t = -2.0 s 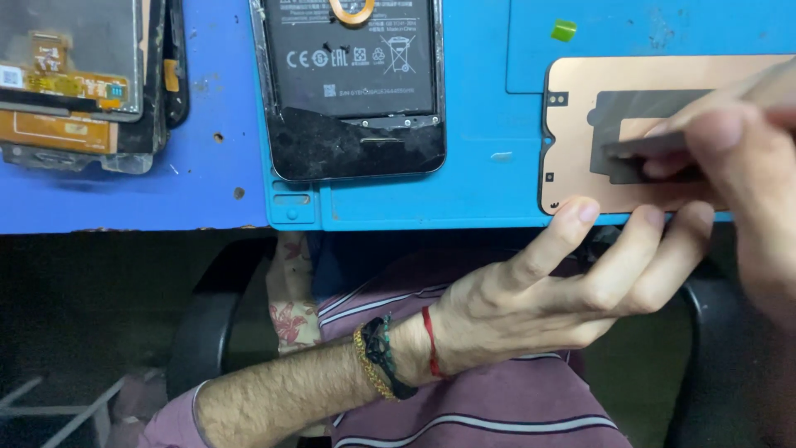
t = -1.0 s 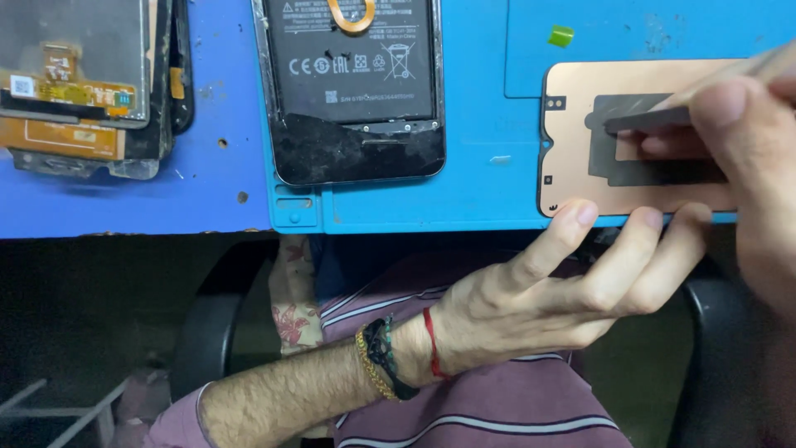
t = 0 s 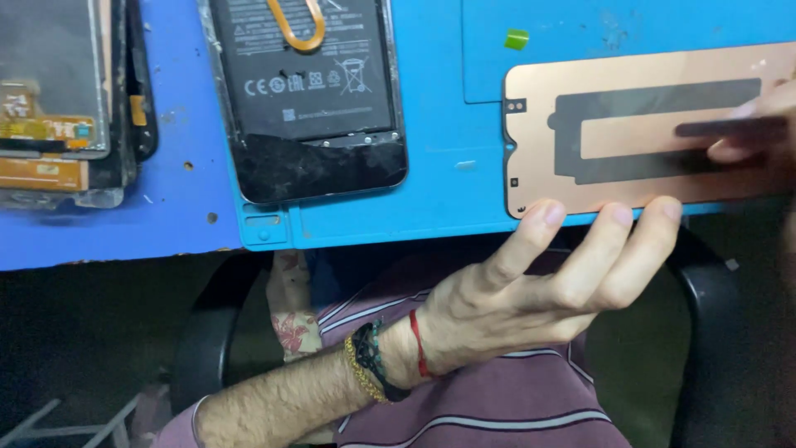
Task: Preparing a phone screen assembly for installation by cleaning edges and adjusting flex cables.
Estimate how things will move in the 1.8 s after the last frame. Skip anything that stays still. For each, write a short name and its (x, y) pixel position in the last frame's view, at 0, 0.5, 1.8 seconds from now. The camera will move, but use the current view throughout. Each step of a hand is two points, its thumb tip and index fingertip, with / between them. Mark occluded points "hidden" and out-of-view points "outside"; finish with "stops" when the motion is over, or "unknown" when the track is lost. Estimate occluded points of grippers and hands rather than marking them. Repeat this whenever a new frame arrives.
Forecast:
left hand: (650, 246)/(666, 204) (659, 257)/(681, 212) (645, 262)/(680, 209)

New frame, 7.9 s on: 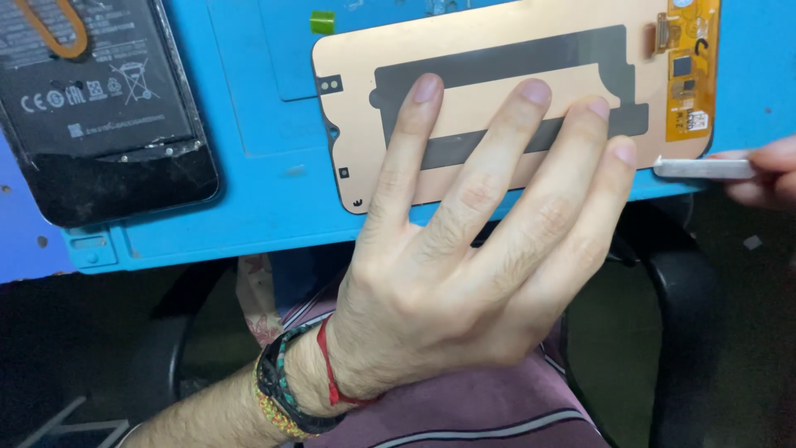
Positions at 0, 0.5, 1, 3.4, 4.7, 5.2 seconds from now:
metal tweezers: hidden (701, 166) (698, 166) (704, 77) (730, 86) (758, 79)
clear protective film: (498, 106) (498, 106) (515, 85) (487, 48) hidden (171, 360)
left hand: (621, 182)/(619, 150) (641, 169)/(618, 181) (691, 113)/(624, 212) (616, 21)/(606, 148) unknown

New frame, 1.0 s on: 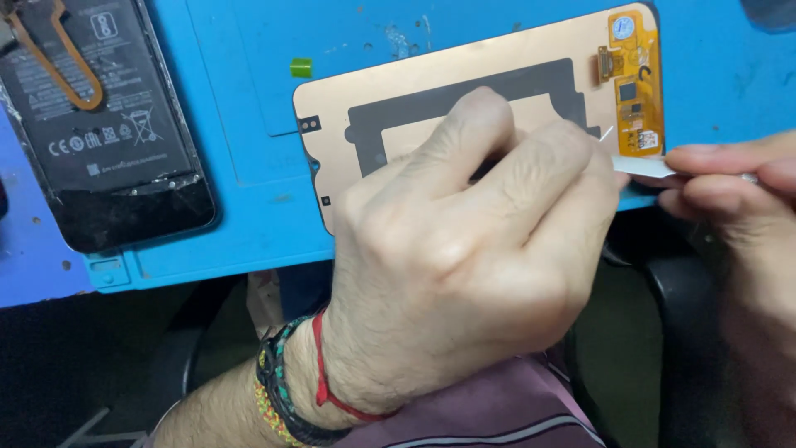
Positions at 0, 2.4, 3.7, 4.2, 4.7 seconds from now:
metal tweezers: (665, 169) (658, 87) (690, 93) (732, 82) (638, 168)
clear protective film: (460, 106) (430, 76) hidden (177, 364) (281, 360)
left hand: (595, 129)/(555, 217) (515, 56)/(525, 161) unknown
right hand: (710, 179)/(738, 170) (691, 165)/(709, 149) (733, 139)/(712, 102) (732, 101)/(716, 98) (696, 334)/(677, 350)

